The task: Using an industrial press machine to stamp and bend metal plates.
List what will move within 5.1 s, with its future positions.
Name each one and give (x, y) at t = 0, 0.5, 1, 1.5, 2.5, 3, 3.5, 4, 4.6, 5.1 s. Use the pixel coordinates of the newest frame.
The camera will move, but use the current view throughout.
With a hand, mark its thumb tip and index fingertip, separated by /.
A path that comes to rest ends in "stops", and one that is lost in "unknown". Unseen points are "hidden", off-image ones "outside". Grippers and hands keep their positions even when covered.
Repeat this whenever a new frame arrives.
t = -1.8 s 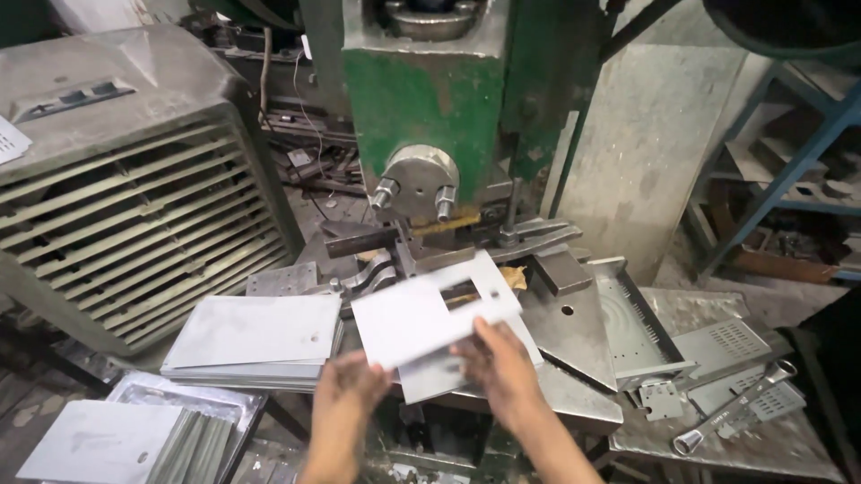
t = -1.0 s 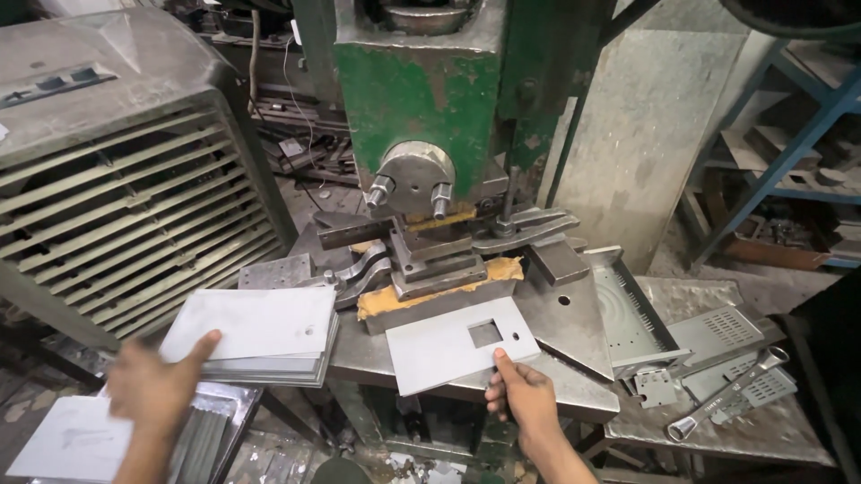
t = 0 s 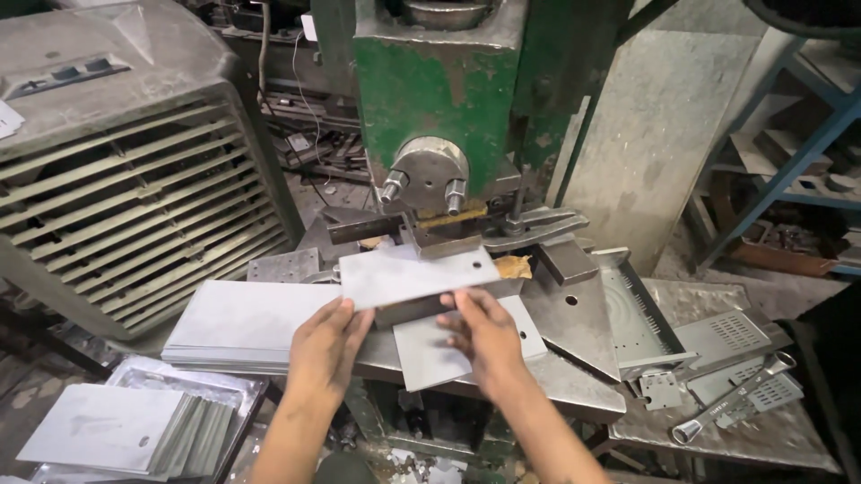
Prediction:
gray rectangular metal plate: (418, 274) (412, 252) (414, 253) (414, 253) (458, 331) (469, 342) stops
gray rectangular metal plate: (252, 317) (252, 317) (252, 317) (252, 317) (252, 317) (265, 312) (203, 321) (413, 275) (412, 247) (414, 247)
left hand: (345, 305)/(350, 300) (358, 299)/(345, 279) (360, 309)/(347, 278) (361, 313)/(345, 277) (376, 372)/(375, 366) (245, 325)/(185, 319) (115, 346)/(117, 345) (339, 307)/(345, 305) (366, 297)/(344, 275) (370, 299)/(344, 274)
right hand: (461, 297)/(457, 298) (447, 267)/(449, 277) (448, 267)/(450, 277) (447, 267)/(450, 277) (468, 349)/(463, 352) (495, 350)/(489, 382) (479, 360)/(471, 384) (449, 300)/(443, 305) (450, 262)/(448, 275) (450, 264)/(449, 274)

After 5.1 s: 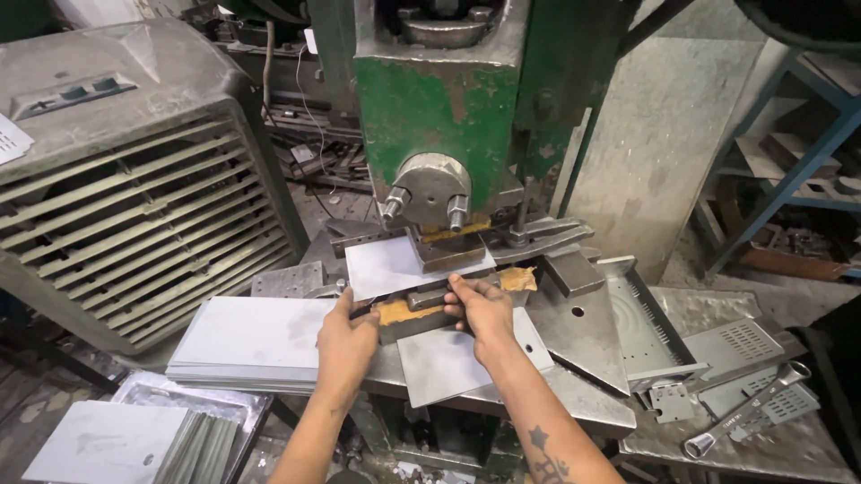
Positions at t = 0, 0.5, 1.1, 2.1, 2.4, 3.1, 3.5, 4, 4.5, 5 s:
gray rectangular metal plate: (417, 263) (419, 262) (457, 336) (470, 356) (470, 356) (470, 356) (470, 356) (470, 356) (470, 356) hidden
gray rectangular metal plate: (253, 332) (253, 332) (253, 332) (285, 324) (412, 301) (414, 264) (413, 264) (417, 264) (419, 267) (473, 355)
left hand: (374, 314)/(347, 289) (371, 298)/(353, 285) (380, 375)/(372, 371) (179, 343)/(196, 342) (336, 327)/(346, 326) (366, 316)/(350, 290) (369, 319)/(349, 287) (370, 318)/(348, 287) (357, 294)/(361, 296) (354, 351)/(350, 346)
right hand: (454, 278)/(452, 287) (455, 274)/(454, 286) (482, 358)/(476, 364) (461, 380)/(456, 390) (459, 324)/(452, 328) (455, 276)/(454, 287) (456, 276)/(455, 287) (457, 275)/(457, 286) (455, 286)/(451, 292) (486, 374)/(480, 379)

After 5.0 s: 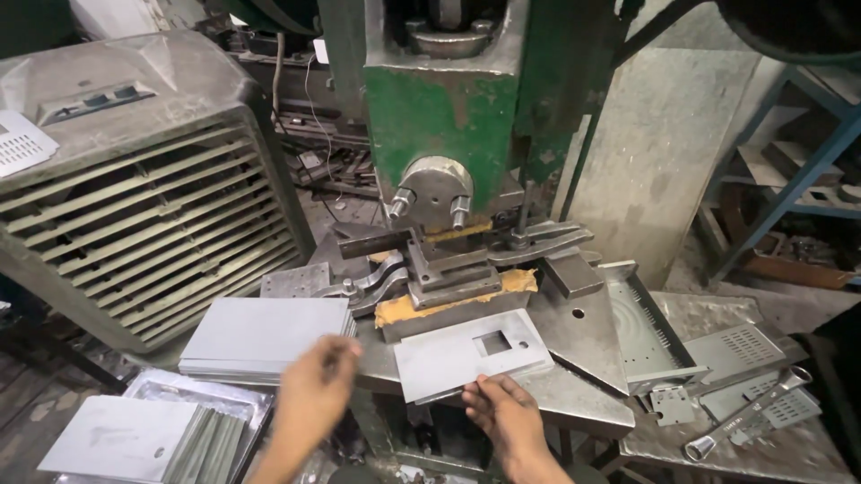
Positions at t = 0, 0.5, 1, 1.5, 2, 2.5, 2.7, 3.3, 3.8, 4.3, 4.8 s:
gray rectangular metal plate: (264, 331) (256, 338) (250, 330) (391, 353) (408, 274) (418, 270) (416, 269) (416, 270) (418, 267) (427, 289) (465, 356)
left hand: (354, 355)/(351, 351) (156, 376)/(153, 376) (157, 337)/(154, 340) (288, 348)/(299, 337) (345, 309)/(346, 302) (369, 302)/(344, 295) (368, 301)/(347, 296) (370, 302)/(348, 296) (371, 300)/(349, 296) (371, 321)/(372, 324) (318, 346)/(304, 334)
right hand: (485, 380)/(478, 385) (486, 376)/(481, 394) (478, 391)/(474, 406) (428, 401)/(429, 385) (450, 293)/(447, 295) (454, 284)/(455, 294) (455, 284)/(456, 294) (456, 285)/(459, 293) (456, 284)/(458, 295) (461, 324)/(454, 327) (483, 366)/(480, 395)

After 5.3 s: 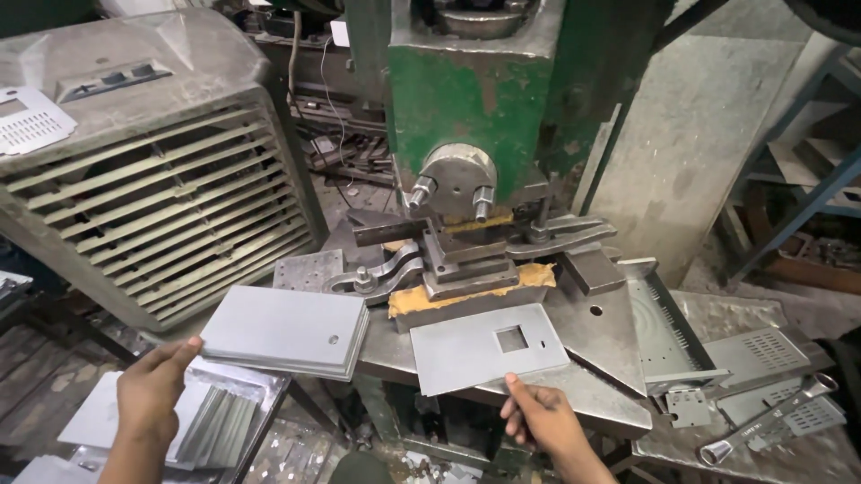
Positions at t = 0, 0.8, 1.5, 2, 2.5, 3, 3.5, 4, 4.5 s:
gray rectangular metal plate: (281, 324) (292, 324) (282, 339) (238, 343) (372, 291) (413, 271) (442, 256) stops
left hand: (197, 343)/(193, 348) (231, 365)/(209, 371) (209, 385)/(223, 395) (146, 381)/(163, 387) (299, 332)/(314, 337) (342, 289)/(357, 295) (381, 277)/(388, 278) (362, 287)/(364, 281) (373, 286)/(373, 281)
right hand: (512, 377)/(511, 416) (496, 402)/(495, 435) (486, 411)/(486, 441) (486, 408)/(485, 438) (475, 332)/(466, 320) (482, 288)/(477, 288) (481, 271)/(481, 276) (483, 269)/(483, 279) (488, 270)/(492, 286)

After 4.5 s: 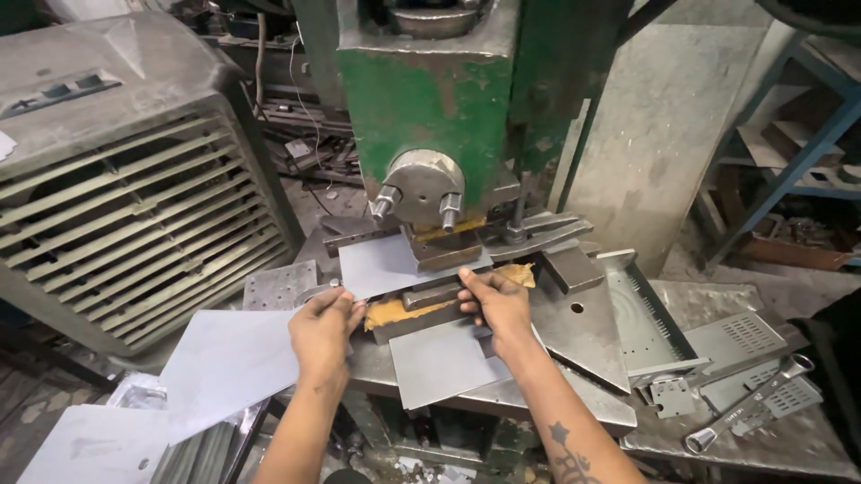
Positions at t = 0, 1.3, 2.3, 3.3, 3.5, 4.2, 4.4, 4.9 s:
gray rectangular metal plate: (413, 265) (417, 266) (467, 353) stops
gray rectangular metal plate: (245, 366) (245, 366) (256, 354) (373, 319) (415, 293) (411, 259) stops
left hand: (346, 294)/(347, 289) (355, 301)/(357, 293) (169, 409)/(184, 418) (284, 356)/(280, 339) (343, 326)/(341, 312) (359, 311)/(338, 282) (362, 307)/(340, 281) (367, 306)/(343, 283)
right hand: (464, 271)/(469, 286) (469, 287)/(465, 291) (487, 360)/(487, 385) (444, 374)/(436, 362) (453, 319)/(445, 320) (451, 271)/(454, 281) stops

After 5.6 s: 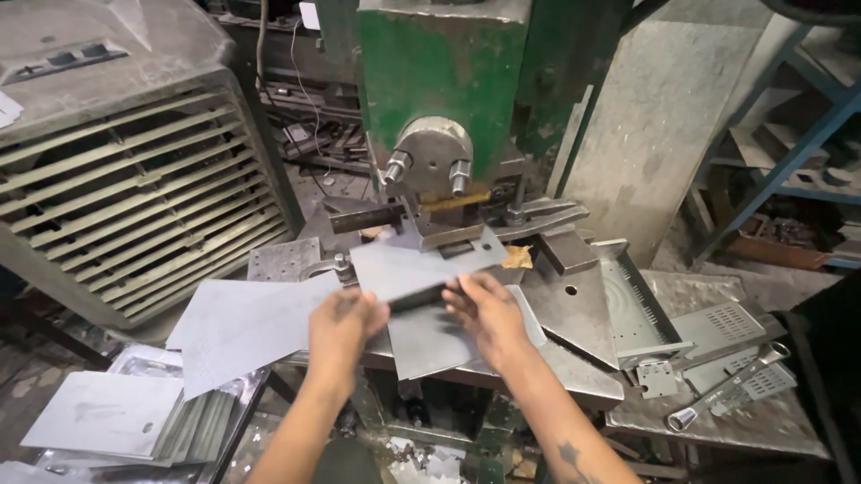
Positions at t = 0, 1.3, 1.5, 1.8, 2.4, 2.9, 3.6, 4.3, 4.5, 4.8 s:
gray rectangular metal plate: (428, 265) (461, 334) (461, 334) (461, 334) (461, 334) (461, 334) (461, 334) hidden hidden hidden
gray rectangular metal plate: (260, 331) (402, 269) (415, 247) (415, 241) (413, 242) (415, 245) (420, 258) (461, 334) stops
left hand: (361, 293)/(364, 292) (335, 284)/(343, 287) (356, 271)/(354, 270) (362, 278)/(348, 263) (369, 285)/(342, 262) (365, 288)/(341, 262) (361, 284)/(356, 284) (190, 340)/(153, 360) (173, 348)/(162, 349) (169, 352)/(153, 356)
right hand: (467, 278)/(464, 281) (441, 293)/(433, 289) (448, 262)/(444, 265) (448, 254)/(444, 261) (448, 254)/(448, 268) (449, 256)/(448, 270) (459, 254)/(456, 258) (492, 348)/(502, 384) (491, 350)/(494, 382) (479, 362)/(481, 391)

